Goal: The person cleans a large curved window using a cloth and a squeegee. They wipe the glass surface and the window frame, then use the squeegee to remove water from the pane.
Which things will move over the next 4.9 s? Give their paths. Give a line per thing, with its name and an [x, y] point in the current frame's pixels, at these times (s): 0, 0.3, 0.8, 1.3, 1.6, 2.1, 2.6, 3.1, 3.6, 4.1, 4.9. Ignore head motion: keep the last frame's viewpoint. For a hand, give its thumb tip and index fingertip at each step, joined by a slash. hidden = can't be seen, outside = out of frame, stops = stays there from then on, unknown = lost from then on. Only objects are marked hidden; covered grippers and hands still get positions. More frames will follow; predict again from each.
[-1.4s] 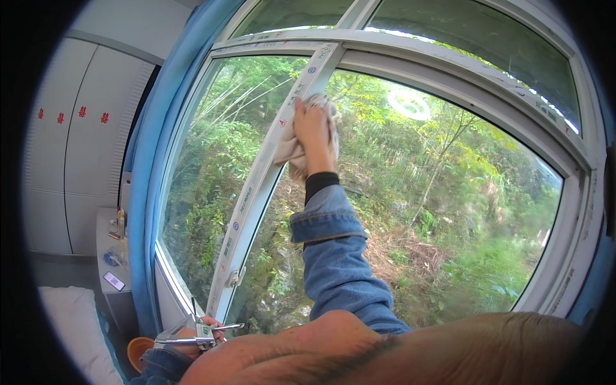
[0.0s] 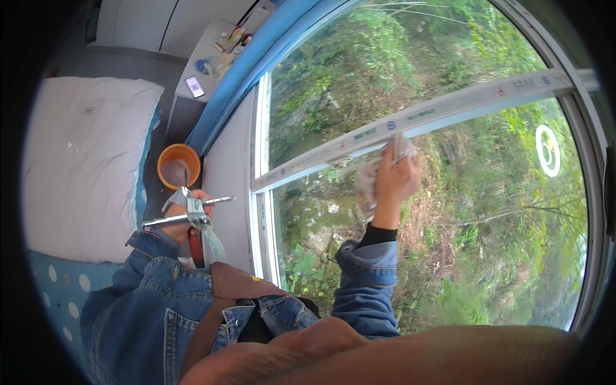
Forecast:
crumpled pale cleaning cloth: [373, 175] [361, 123] [359, 147] [365, 228] [369, 289] [338, 361] [269, 311] [261, 301] [255, 275] [259, 289] [253, 281]
metal squeegee with red handle: [194, 218] [186, 226] [178, 240] [169, 237] [189, 245] [232, 255] [256, 302] [247, 281] [248, 250] [258, 257] [254, 252]
white-framed sliding window sash: [385, 77] [368, 83] [359, 82] [382, 153] [394, 195] [361, 274] stops
left hand: [206, 202]/[208, 206] [197, 213]/[197, 213] [181, 223]/[187, 228] [176, 224]/[177, 225] [201, 233]/[203, 237] [247, 246]/[247, 251] [271, 311]/[276, 305] [264, 283]/[257, 290] [258, 260]/[254, 263] [267, 268]/[264, 268] [265, 263]/[261, 264]
right hand: [387, 147]/[395, 150] [364, 128]/[370, 112] [355, 123]/[364, 123] [367, 204]/[379, 207] [375, 265]/[385, 271] [346, 352]/[344, 353] [263, 314]/[266, 311] [257, 314]/[255, 309] [247, 304]/[247, 302] [252, 302]/[253, 302] [251, 302]/[252, 303]

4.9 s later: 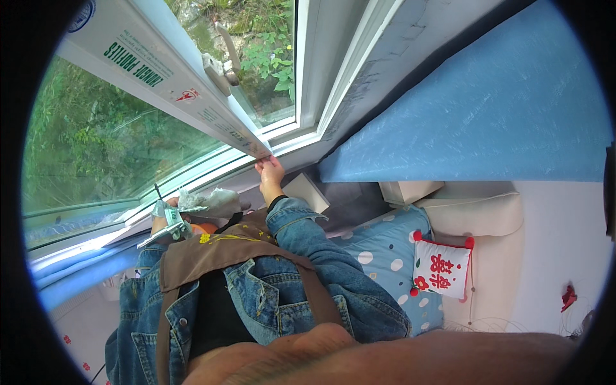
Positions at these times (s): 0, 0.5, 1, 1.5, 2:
left hand: [180, 203]/[187, 201] [179, 201]/[188, 204] [184, 206]/[188, 208] [188, 207]/[192, 207] [192, 200]/[196, 201]

